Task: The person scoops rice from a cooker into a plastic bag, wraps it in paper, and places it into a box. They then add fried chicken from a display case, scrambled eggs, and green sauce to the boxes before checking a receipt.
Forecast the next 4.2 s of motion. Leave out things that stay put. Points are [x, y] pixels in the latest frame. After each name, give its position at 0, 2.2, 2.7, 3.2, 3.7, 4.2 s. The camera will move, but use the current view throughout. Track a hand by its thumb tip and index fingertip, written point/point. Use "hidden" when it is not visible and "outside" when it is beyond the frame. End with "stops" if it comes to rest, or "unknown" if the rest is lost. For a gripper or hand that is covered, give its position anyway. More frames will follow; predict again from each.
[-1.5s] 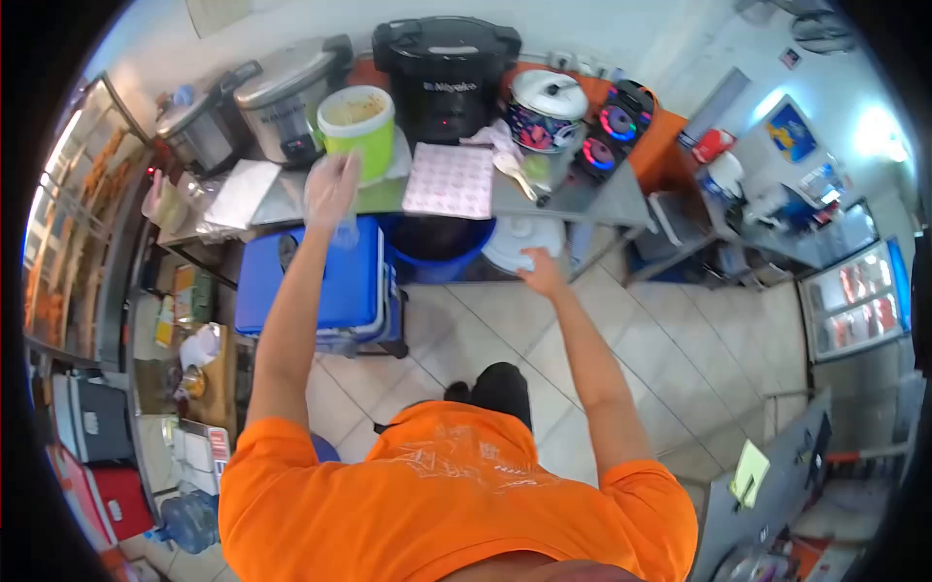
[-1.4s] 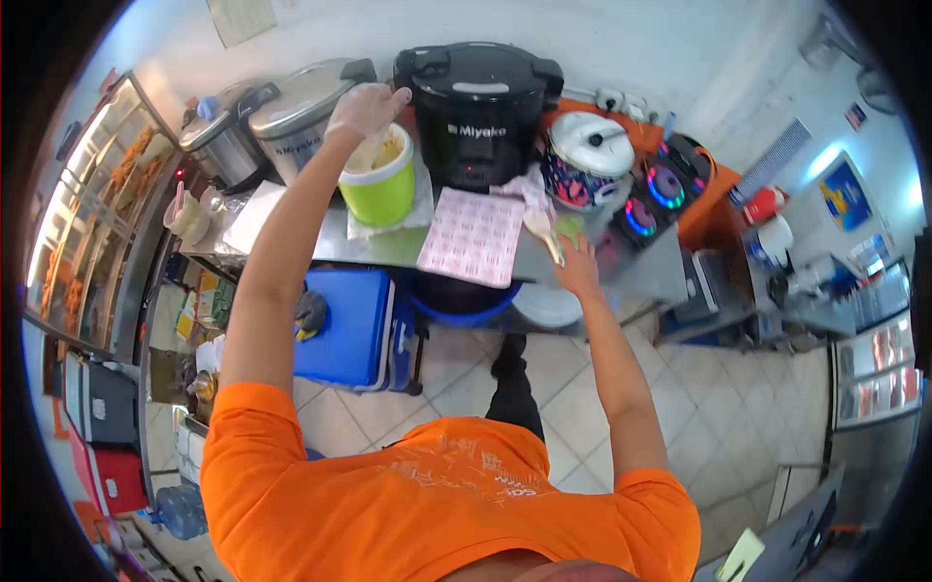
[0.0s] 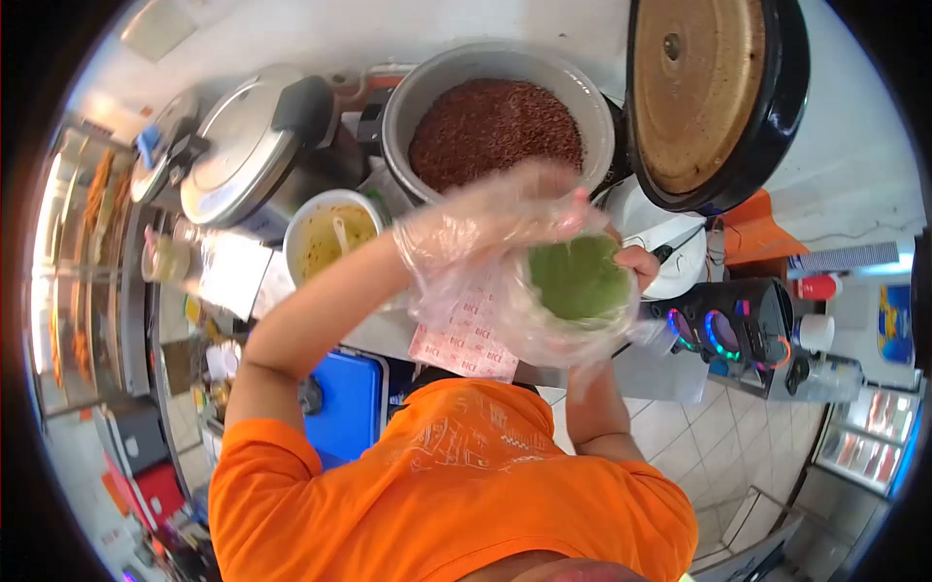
green plastic-covered rice mold bowl: [577, 279] [545, 133] [532, 163] [516, 218] [515, 176] [492, 162]
white rice paddle: [560, 332] [560, 332] [581, 335] [609, 265] [531, 156] [518, 128]
portion of red rice: hidden hidden hidden hidden [502, 150] [482, 145]
left hand: [596, 204]/[596, 179] [544, 141]/[551, 119] [551, 165]/[539, 143] [555, 202]/[537, 199] [506, 89]/[531, 120] [465, 98]/[482, 124]
right hand: [608, 285]/[603, 239] [639, 222]/[616, 216] [574, 358]/[587, 359] [600, 296]/[592, 294] [536, 193]/[543, 164] [544, 148]/[539, 134]

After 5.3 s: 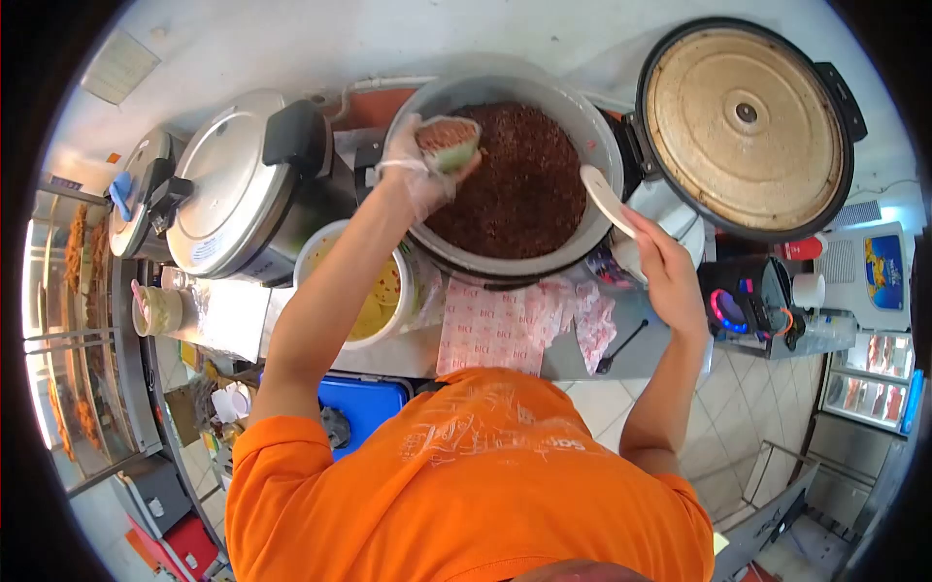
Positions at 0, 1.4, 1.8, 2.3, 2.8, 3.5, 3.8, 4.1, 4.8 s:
black rice cooker lid: [746, 128] [490, 160] [522, 165] [511, 171] stops
green plastic-covered rice mold bowl: [447, 144] [415, 393] [442, 402] [469, 389] [512, 331] [481, 337] [486, 305] [502, 197] hidden
white rice paddle: [607, 201] [591, 325] stops
portion of red rice: [444, 135] [412, 393] [440, 403] [468, 390] [510, 332] [496, 343] stops
left hand: [419, 115]/[444, 123] [376, 368]/[414, 362] [405, 386]/[436, 376] [434, 377]/[464, 363] [444, 343]/[431, 335] [447, 382]/[443, 378] [447, 381]/[435, 363] [444, 379]/[435, 357] [442, 380]/[440, 356]
right hand: [639, 236]/[629, 211] [373, 178]/[377, 135] [361, 190]/[366, 140] [493, 304]/[488, 285] [521, 317]/[509, 310] [483, 357]/[472, 328] [481, 320]/[495, 286] [482, 235]/[503, 228] [516, 305]/[517, 286]

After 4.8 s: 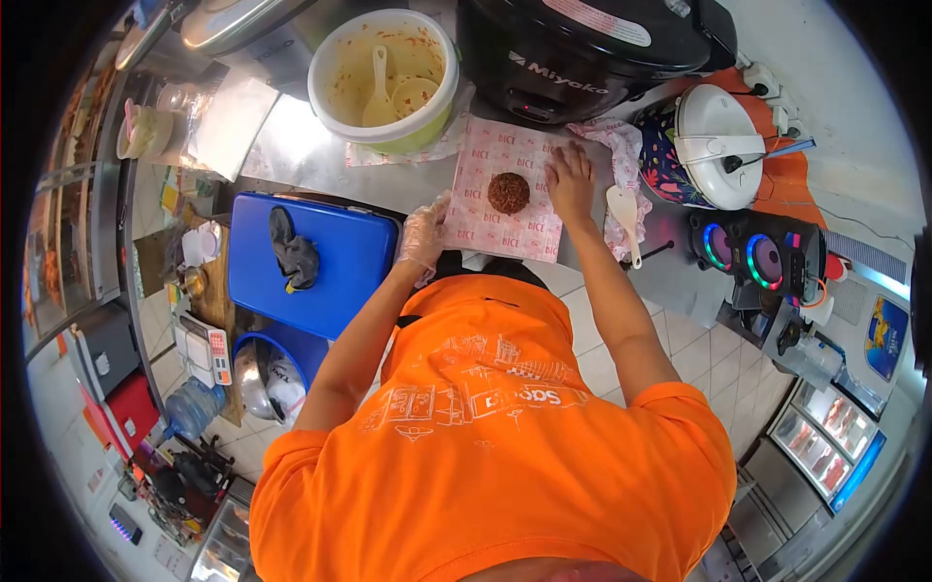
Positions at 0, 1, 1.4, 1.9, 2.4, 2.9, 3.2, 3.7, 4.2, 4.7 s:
pink-printed rice wrapping paper: [508, 191] [508, 191] [508, 191] [508, 191] [515, 202] [516, 201] [516, 201] [516, 199] [529, 198] [534, 193]
left hand: [444, 225]/[450, 197] [455, 210]/[452, 179] [468, 193]/[463, 162] [501, 153]/[508, 143] [515, 152]/[522, 135] [515, 154]/[516, 140] [515, 153]/[513, 147] [521, 151]/[527, 142] [545, 166]/[538, 171] [540, 185]/[541, 184]
right hand: [549, 169]/[557, 150] [542, 167]/[547, 150] [544, 166]/[545, 159] [543, 173]/[546, 162] [537, 159]/[540, 146] [541, 158]/[538, 151] [551, 164]/[552, 157] [566, 160]/[572, 153] [568, 182]/[574, 178] [556, 202]/[553, 190]

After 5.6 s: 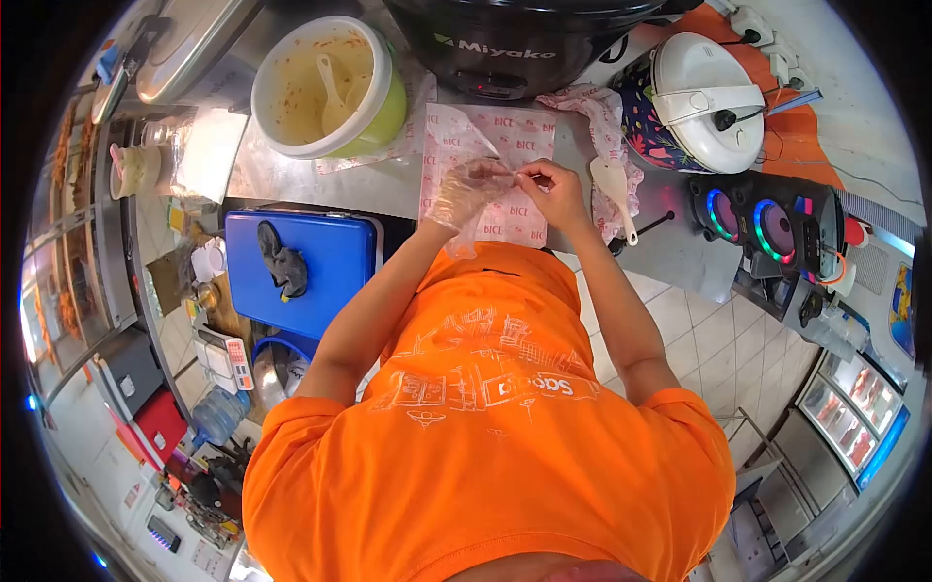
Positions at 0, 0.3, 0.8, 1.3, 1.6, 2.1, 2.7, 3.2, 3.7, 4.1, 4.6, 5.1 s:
pink-printed rice wrapping paper: [486, 180] [485, 180] [486, 181] [485, 182] [488, 180] [487, 183] [496, 199] [486, 191] [490, 182] [490, 169] [347, 415] [339, 530]
left hand: [508, 184]/[507, 172] [515, 187]/[510, 179] [512, 185]/[511, 179] [508, 183]/[508, 180] [507, 182]/[507, 178] [456, 133]/[483, 117] [486, 232]/[498, 201] [460, 204]/[478, 181] [465, 180]/[468, 168] [468, 172]/[470, 167] [304, 417]/[326, 407] [332, 544]/[338, 537]
right hand: [521, 180]/[520, 175] [522, 178]/[521, 176] [523, 184]/[523, 178] [521, 182]/[523, 177] [540, 180]/[542, 156] [538, 158]/[537, 151] [516, 227]/[542, 201] [513, 200]/[520, 197] [516, 194]/[518, 187] [519, 180]/[518, 169] [336, 410]/[328, 418] [324, 539]/[332, 535]

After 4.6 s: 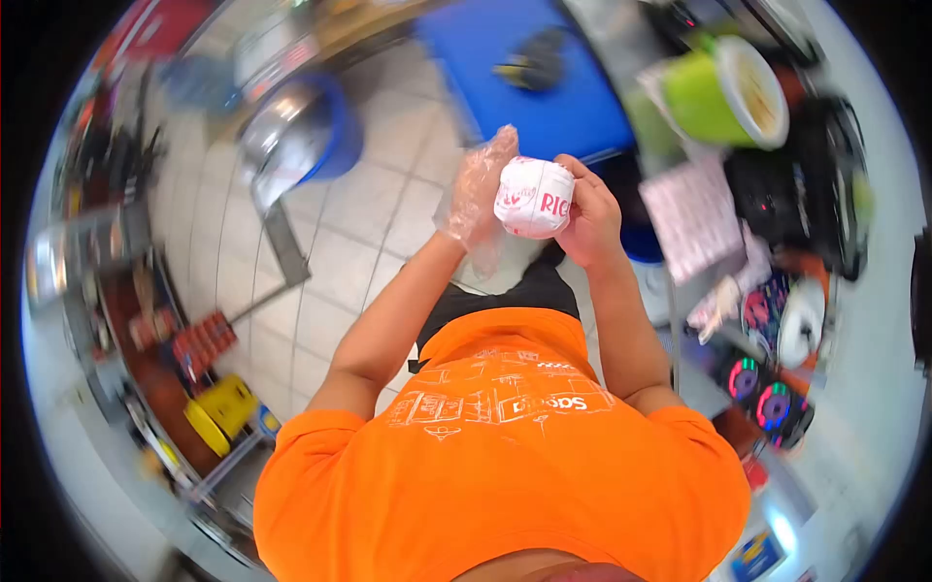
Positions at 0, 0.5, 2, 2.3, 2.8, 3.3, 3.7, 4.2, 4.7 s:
pink-printed rice wrapping paper: [534, 198] [239, 276] [170, 18] outside hidden hidden hidden hidden hidden
left hand: [511, 137]/[519, 165] [157, 316]/[171, 316] unknown
right hand: [563, 181]/[558, 175] [157, 300]/[167, 306] unknown

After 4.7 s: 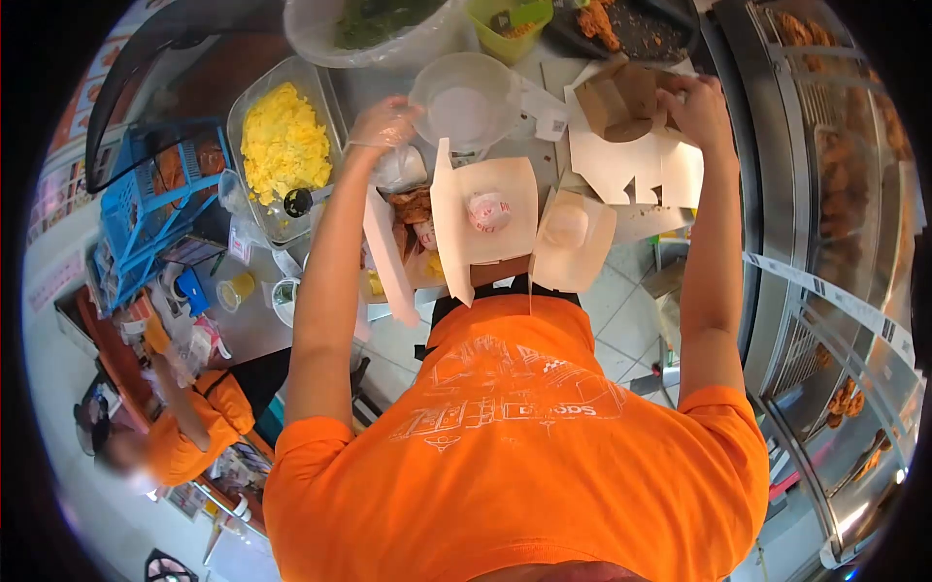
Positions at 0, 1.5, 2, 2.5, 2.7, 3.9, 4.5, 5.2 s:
sliding glass door with receipts: [823, 371] [823, 371] [890, 316] hidden hidden [900, 359] [893, 383] [897, 383]
sliding glass door: [830, 153] [830, 153] [830, 153] hidden hidden [878, 166] [897, 225] hidden
left hand: [419, 103]/[407, 104] [425, 203]/[401, 165] [755, 420]/[781, 402] [871, 367]/[879, 350] [868, 362]/[877, 336] unknown
right hand: [670, 90]/[679, 85] [481, 186]/[460, 167] [822, 325]/[832, 351] [778, 360]/[792, 339] [746, 366]/[754, 348] [826, 342]/[821, 337] [822, 377]/[819, 383] [687, 374]/[687, 372]

